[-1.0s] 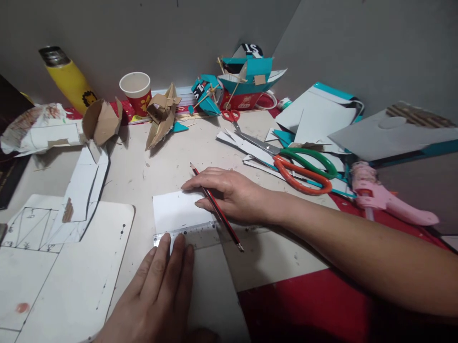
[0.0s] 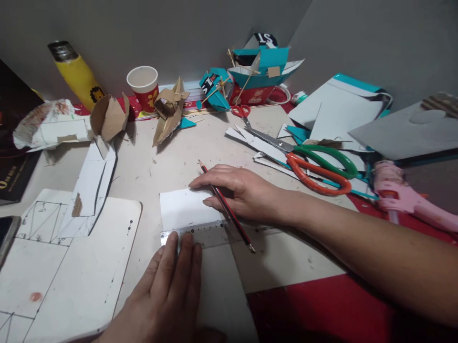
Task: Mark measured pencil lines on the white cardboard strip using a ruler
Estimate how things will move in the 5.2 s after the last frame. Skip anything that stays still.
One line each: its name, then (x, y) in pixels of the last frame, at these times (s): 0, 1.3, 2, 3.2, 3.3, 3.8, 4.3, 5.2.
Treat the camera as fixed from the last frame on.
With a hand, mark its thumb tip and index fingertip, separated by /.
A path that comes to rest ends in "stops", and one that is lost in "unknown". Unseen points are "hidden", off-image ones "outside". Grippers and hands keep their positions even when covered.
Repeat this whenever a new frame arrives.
red and black pencil: (226, 206) (208, 206) (191, 192) (207, 192) (209, 193) (218, 197) (229, 199) (260, 199)
left hand: (208, 317)/(200, 252) (225, 322)/(200, 251) (218, 320)/(201, 250) (216, 318)/(203, 251) (220, 320)/(204, 251) (222, 321)/(205, 251) (222, 320)/(205, 251) (218, 317)/(203, 251)
right hand: (205, 200)/(190, 190) (174, 225)/(178, 232) (167, 219)/(171, 225) (182, 219)/(192, 224) (184, 220)/(194, 226) (190, 222)/(200, 228) (199, 222)/(211, 228) (217, 219)/(230, 230)

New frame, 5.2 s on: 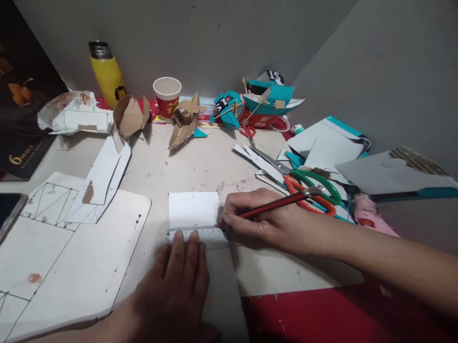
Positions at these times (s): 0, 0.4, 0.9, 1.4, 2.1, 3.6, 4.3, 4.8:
red and black pencil: (268, 207) (277, 211) (284, 214) (324, 211) (233, 203) (262, 198) (262, 191) (263, 209)
clear plastic ruler: (218, 238) (218, 237) (220, 237) (224, 251) (228, 260) outside stops
white cardboard strip: (212, 267) (212, 267) (212, 267) (212, 267) (212, 267) (206, 275) (189, 249) (191, 252)
left hand: (213, 318)/(205, 251) (215, 318)/(205, 251) (215, 319)/(205, 251) (216, 318)/(207, 261) (213, 310)/(209, 274) (187, 243)/(191, 220) (175, 221)/(183, 205) (180, 227)/(187, 205)
right hand: (227, 220)/(238, 232) (236, 220)/(248, 232) (239, 221)/(248, 234) (249, 197)/(238, 206) (208, 196)/(197, 188) (218, 201)/(209, 186) (216, 185)/(209, 180) (208, 220)/(196, 213)

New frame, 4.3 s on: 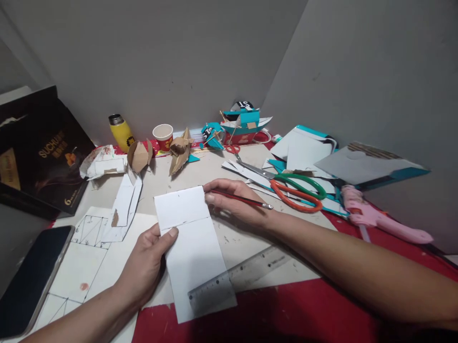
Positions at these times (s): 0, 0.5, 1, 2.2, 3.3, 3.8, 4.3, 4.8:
red and black pencil: (239, 198) (239, 211) (234, 204) (216, 241) (223, 196) (222, 193) (223, 199) (218, 210)
clear plastic ruler: (240, 277) (240, 277) (240, 277) (240, 277) (240, 277) (240, 277) (295, 305) (299, 311)
white cardboard strip: (195, 252) (196, 253) (173, 249) (178, 247) (197, 270) (208, 277) (208, 277) (194, 277)
left hand: (179, 228)/(186, 218) (183, 232)/(188, 217) (163, 218)/(158, 218) (172, 226)/(157, 199) (185, 252)/(177, 222) outside/(266, 300) (262, 326)/(271, 295) (272, 331)/(275, 289)
right hand: (205, 199)/(202, 196) (201, 224)/(195, 221) (209, 200)/(204, 203) (211, 240)/(206, 238) (209, 191)/(207, 195) (207, 194)/(205, 196) (206, 205)/(203, 201) (207, 223)/(196, 212)

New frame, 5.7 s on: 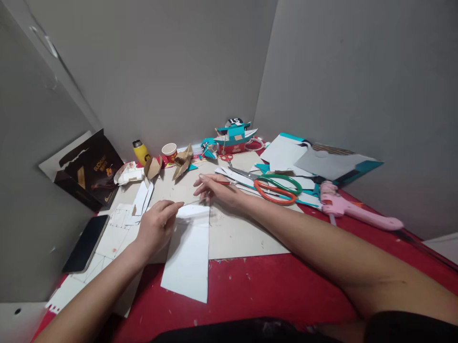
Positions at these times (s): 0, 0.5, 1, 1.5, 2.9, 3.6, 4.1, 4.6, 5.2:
red and black pencil: (218, 182) (223, 175) (225, 177) (230, 175) (228, 176) (228, 175) (230, 172) (238, 167) (237, 168)
clear plastic ruler: (192, 204) (192, 188) (190, 185) (190, 199) (195, 188) (197, 188) (197, 182) stops
left hand: (173, 211)/(185, 206) (176, 196)/(177, 189) (185, 193)/(175, 206) (188, 203)/(189, 203) (188, 209)/(189, 200) (188, 209)/(188, 207) (188, 196)/(186, 208) (180, 188)/(180, 187) (184, 194)/(185, 190)
right hand: (197, 178)/(194, 189) (201, 182)/(198, 179) (200, 182)/(197, 179) (204, 174)/(202, 171) (204, 176)/(201, 173) (204, 174)/(202, 173) (206, 168)/(209, 174) (217, 156)/(220, 166) (215, 160)/(218, 166)

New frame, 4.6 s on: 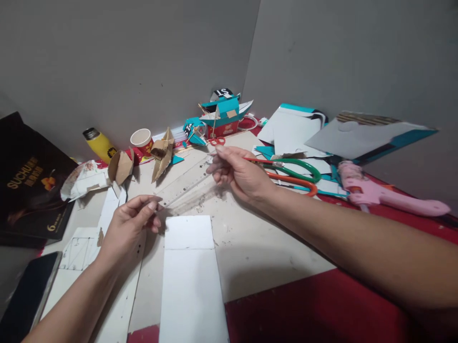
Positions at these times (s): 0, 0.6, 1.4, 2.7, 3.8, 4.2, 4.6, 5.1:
red and black pencil: (247, 159) (245, 161) (238, 171) (243, 171) (238, 181) (237, 181) (234, 183) (229, 188)
clear plastic ruler: (190, 189) (191, 190) (195, 186) (197, 184) (196, 191) (199, 195) (180, 184) (157, 180)
left hand: (161, 203)/(161, 200) (169, 212)/(170, 202) (177, 218)/(177, 216) (187, 220)/(188, 210) (191, 216)/(192, 217) (197, 223)/(195, 223) (192, 211)/(186, 213) (177, 197)/(171, 202)
right hand: (213, 145)/(217, 160) (210, 151)/(214, 159) (198, 173)/(200, 173) (199, 168)/(201, 172) (194, 179)/(199, 184) (194, 182)/(200, 186) (192, 188)/(194, 190) (190, 196)/(191, 200)

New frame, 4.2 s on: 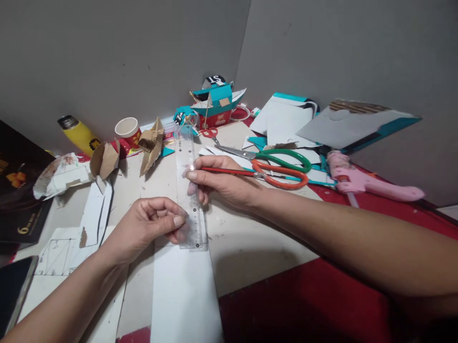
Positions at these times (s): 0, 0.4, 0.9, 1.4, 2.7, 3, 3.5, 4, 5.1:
red and black pencil: (230, 171) (227, 174) (223, 180) (253, 153) (208, 262) (203, 264) (203, 267) (203, 270) (195, 308)
clear plastic ruler: (190, 189) (168, 177) (143, 173) (163, 166) (221, 195) (224, 195) (228, 198) (225, 200) (215, 198)
left hand: (188, 219)/(186, 219) (182, 206)/(176, 208) (166, 191)/(159, 197) (165, 192)/(166, 187) (201, 193)/(213, 191) (203, 193)/(214, 192) (203, 194)/(211, 192) (201, 197)/(208, 196) (195, 195)/(197, 198)
right hand: (184, 174)/(191, 179) (182, 181)/(184, 183) (180, 189)/(181, 195) (212, 137)/(210, 146) (216, 302)/(200, 284) (216, 299)/(197, 282) unknown

